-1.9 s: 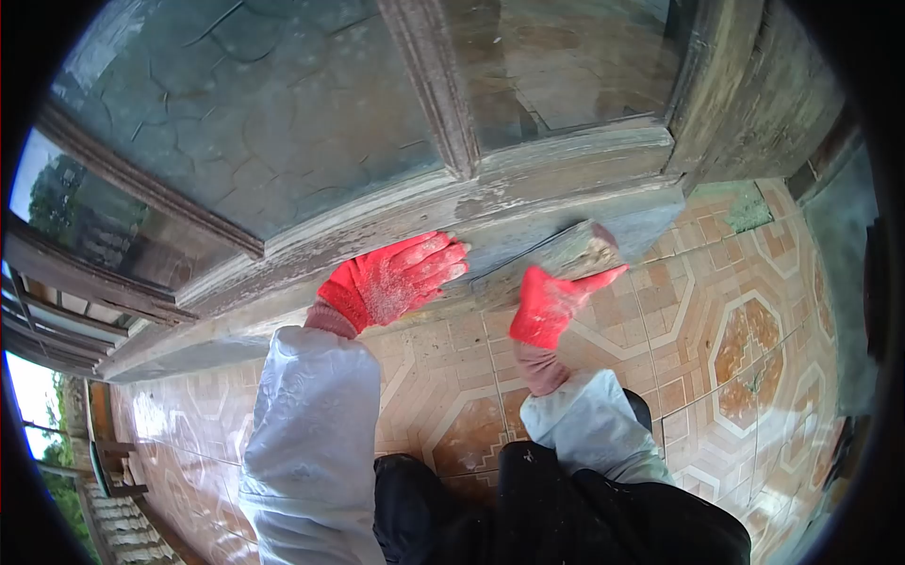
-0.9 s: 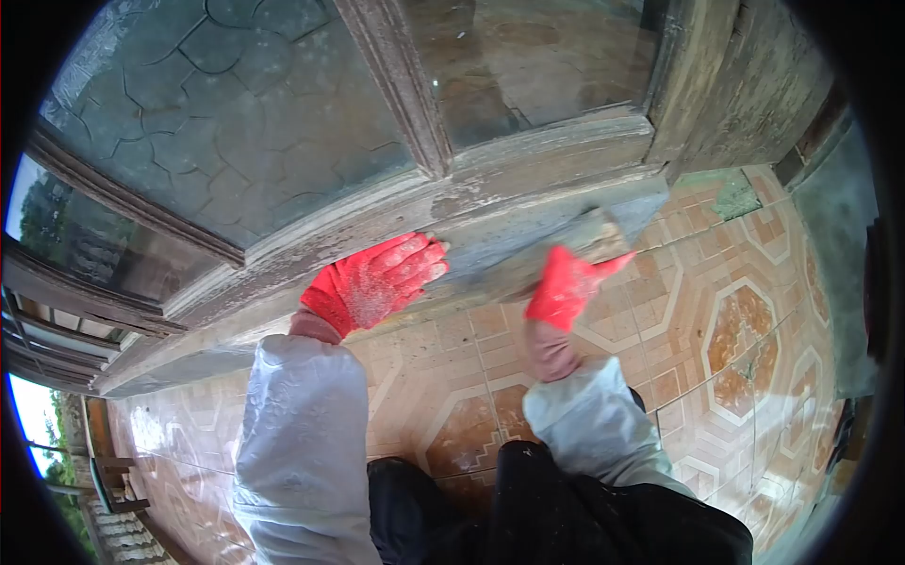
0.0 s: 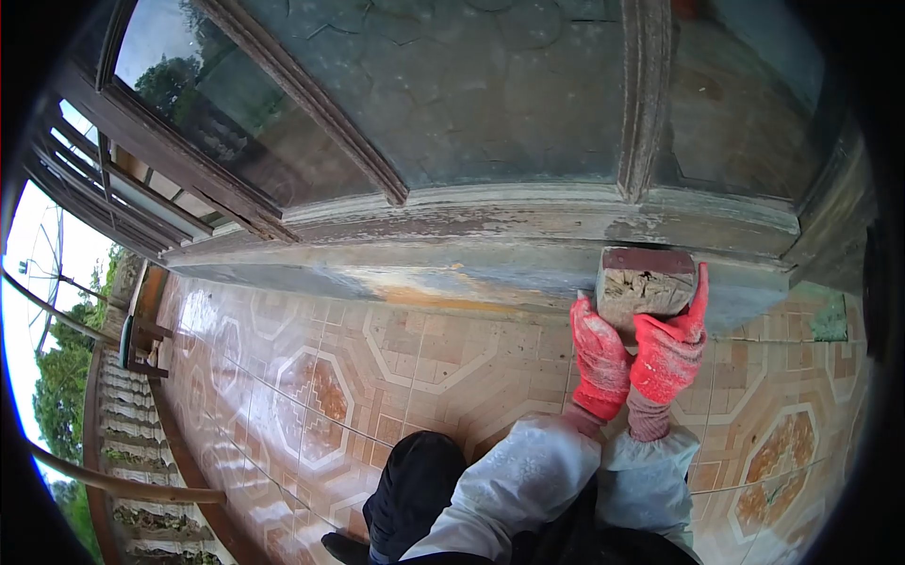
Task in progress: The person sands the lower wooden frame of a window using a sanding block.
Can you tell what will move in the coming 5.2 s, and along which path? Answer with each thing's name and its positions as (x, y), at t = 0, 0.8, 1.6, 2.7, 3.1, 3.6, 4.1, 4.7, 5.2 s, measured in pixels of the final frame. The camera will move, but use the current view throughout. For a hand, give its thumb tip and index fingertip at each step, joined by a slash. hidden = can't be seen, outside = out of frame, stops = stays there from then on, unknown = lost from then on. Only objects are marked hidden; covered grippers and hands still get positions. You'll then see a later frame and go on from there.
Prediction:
wooden sanding block with maroon sandpaper: (645, 287) (498, 274) (422, 293) (367, 295) (376, 295) (362, 293) (361, 281) (367, 289) (373, 288)
left hand: (612, 319)/(577, 295) (547, 295)/(461, 287) (413, 283)/(373, 305) (359, 288)/(326, 300) (368, 284)/(334, 301) (356, 283)/(318, 299) (362, 273)/(312, 290) (377, 281)/(325, 296) (397, 282)/(331, 295)
right hand: (637, 310)/(704, 264) (677, 309)/(676, 286) (676, 308)/(679, 303) (644, 306)/(654, 266) (638, 307)/(647, 273) (640, 310)/(648, 288) (673, 317)/(676, 326) (644, 312)/(650, 293) (646, 311)/(651, 292)

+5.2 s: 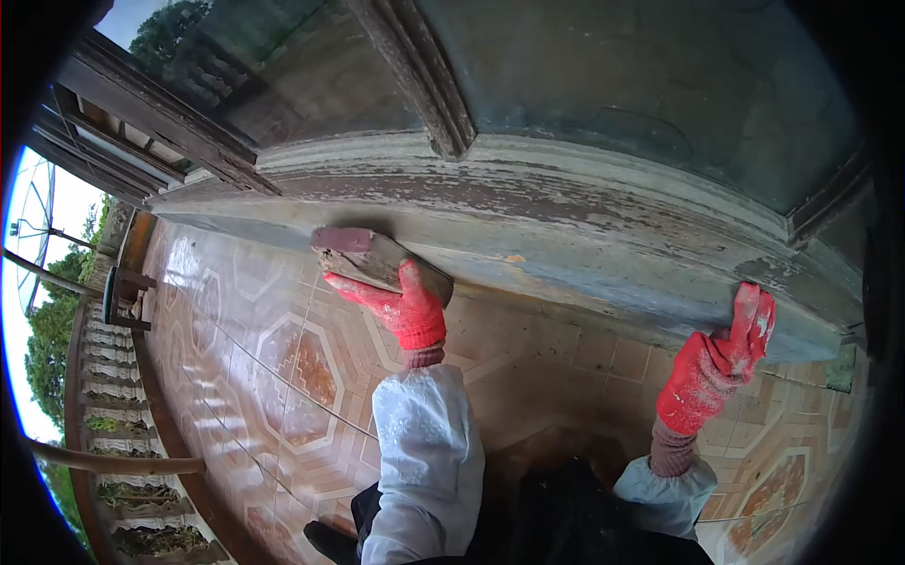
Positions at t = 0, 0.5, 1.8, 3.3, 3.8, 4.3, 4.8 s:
wooden sanding block with maroon sandpaper: (382, 266) (446, 255) (519, 291) (386, 267) (383, 261) (419, 266) (365, 265)
left hand: (417, 259)/(324, 271) (512, 275)/(377, 272) (568, 296)/(451, 308) (402, 244)/(322, 267) (385, 252)/(314, 264) (475, 282)/(372, 279) (347, 250)/(319, 266)
right hand: (716, 341)/(729, 322) (703, 353)/(717, 330) (711, 342)/(722, 320) (714, 339)/(735, 308) (721, 330)/(736, 312) (721, 328)/(739, 301) (701, 348)/(720, 323)

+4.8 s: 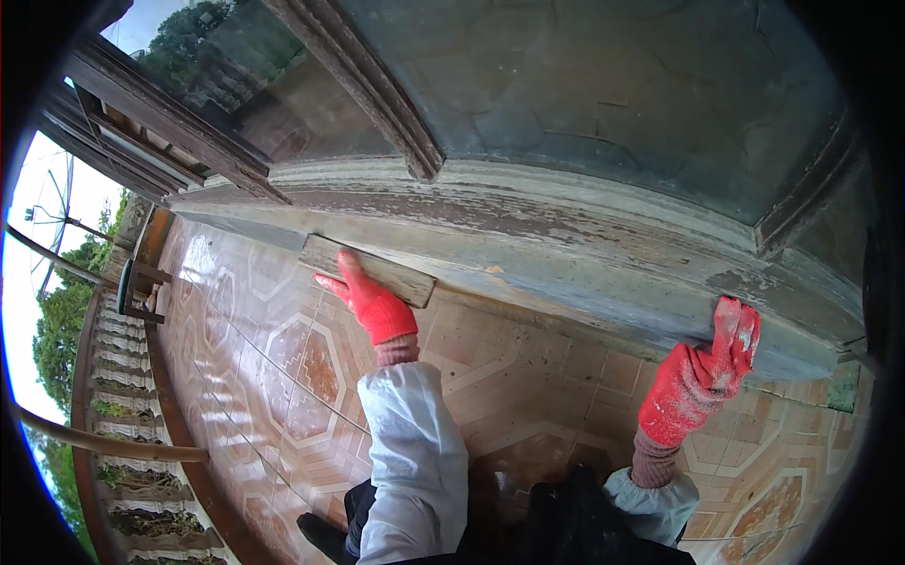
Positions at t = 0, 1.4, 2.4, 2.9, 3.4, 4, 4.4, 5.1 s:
wooden sanding block with maroon sandpaper: (366, 271) (372, 273) (417, 283) (435, 283) (452, 292) (484, 302) (498, 306) (559, 319)
left hand: (349, 257)/(325, 270) (353, 262)/(323, 271) (443, 281)/(361, 292) (481, 297)/(389, 292) (492, 291)/(394, 296) (526, 314)/(433, 305) (539, 321)/(457, 305) (548, 375)/(490, 319)
right hand: (688, 363)/(706, 338) (700, 342)/(715, 322) (690, 356)/(708, 331) (693, 348)/(711, 319) (689, 350)/(712, 320) (688, 352)/(718, 311) (687, 352)/(718, 303) (539, 371)/(585, 331)

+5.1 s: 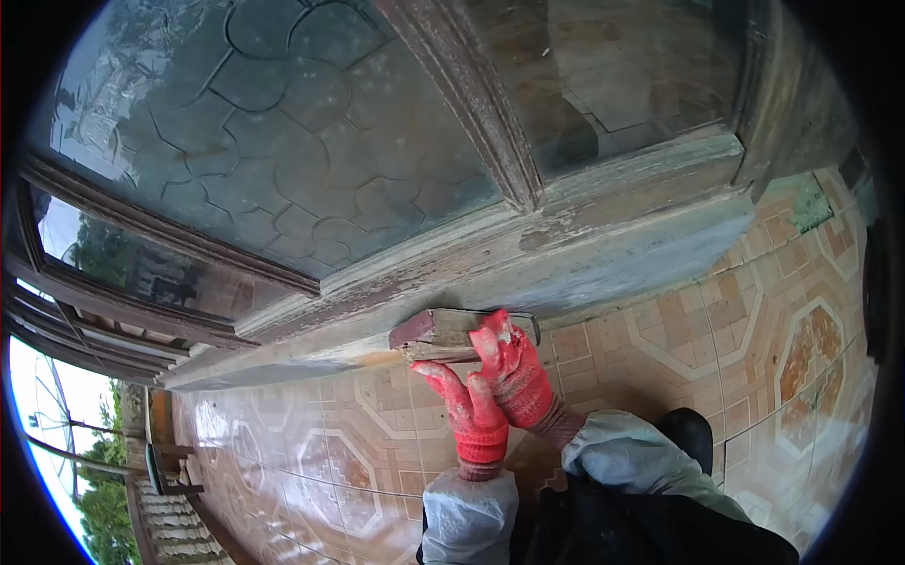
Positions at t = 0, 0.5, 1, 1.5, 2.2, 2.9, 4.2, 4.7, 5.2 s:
wooden sanding block with maroon sandpaper: (461, 335) (699, 255) (656, 273) (567, 307) (673, 281) (739, 254) (585, 305) (337, 365) (355, 362)
left hand: (474, 377)/(418, 359) (448, 426)/(414, 401) (433, 431)/(405, 413) (422, 429)/(393, 415) (415, 435)/(394, 414) (425, 427)/(403, 403) (414, 433)/(386, 419) (376, 439)/(367, 431) (379, 438)/(366, 432)
right hand: (471, 377)/(474, 334) (716, 259)/(719, 280) (635, 266)/(668, 272) (579, 296)/(592, 304) (692, 261)/(694, 256) (742, 231)/(764, 232) (585, 329)/(560, 315) (336, 376)/(303, 387) (356, 356)/(319, 368)

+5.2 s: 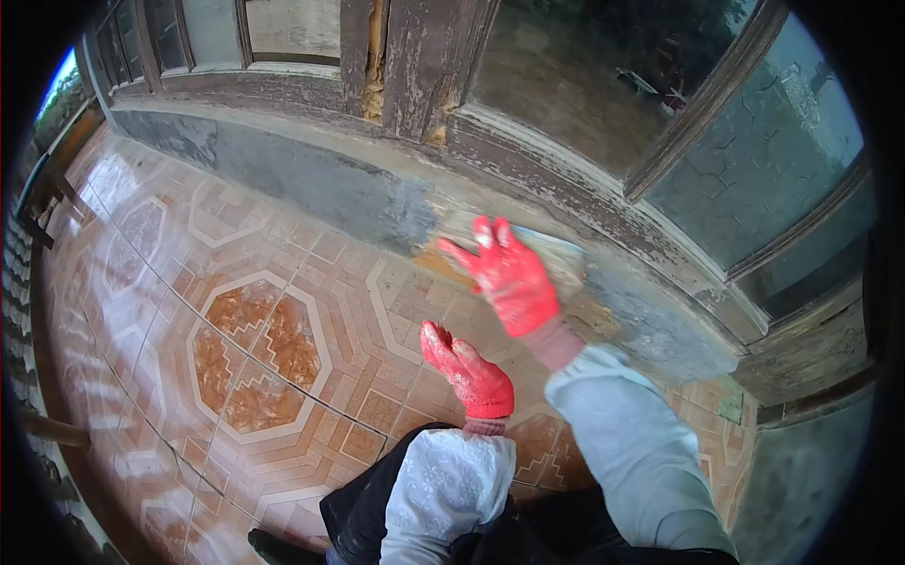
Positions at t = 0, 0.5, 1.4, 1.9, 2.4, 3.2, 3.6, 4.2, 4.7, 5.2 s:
wooden sanding block with maroon sandpaper: (509, 256) (629, 319) (617, 327) (468, 213) (450, 257) (514, 280) (683, 351) (718, 369) (694, 378) (680, 377)
left hand: (457, 343)/(426, 326) (452, 340)/(423, 323) (458, 336)/(429, 319) (448, 336)/(422, 320) (438, 332)/(415, 316) (465, 326)/(436, 310) (475, 334)/(450, 313) (595, 337)/(617, 307) (610, 316)/(634, 307) (608, 310)/(627, 294)
right hand: (504, 250)/(459, 227) (590, 351)/(590, 316) (593, 348)/(575, 315) (457, 225)/(414, 196) (433, 255)/(392, 242) (505, 277)/(463, 272) (662, 360)/(679, 354) (709, 359)/(717, 356) (697, 367)/(707, 381) (694, 377)/(692, 382)

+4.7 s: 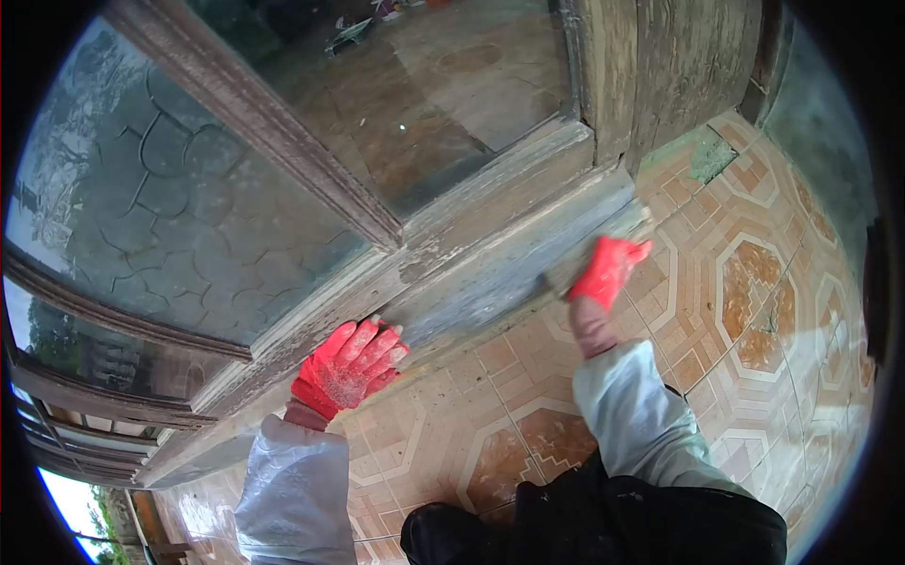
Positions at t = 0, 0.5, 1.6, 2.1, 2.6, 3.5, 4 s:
wooden sanding block with maroon sandpaper: (600, 249) (583, 266) (542, 286) (546, 285) (570, 271) (487, 275) (475, 299)
left hand: (392, 374)/(397, 346) (389, 368)/(386, 339) (385, 369)/(385, 340) (385, 369)/(384, 340) (384, 369)/(381, 340) (383, 366)/(380, 338) (384, 363)/(384, 333)
right hand: (587, 238)/(622, 227) (597, 250)/(608, 246) (561, 268)/(583, 261) (566, 271)/(584, 268) (580, 253)/(597, 251) (500, 276)/(525, 245) (479, 301)/(510, 266)

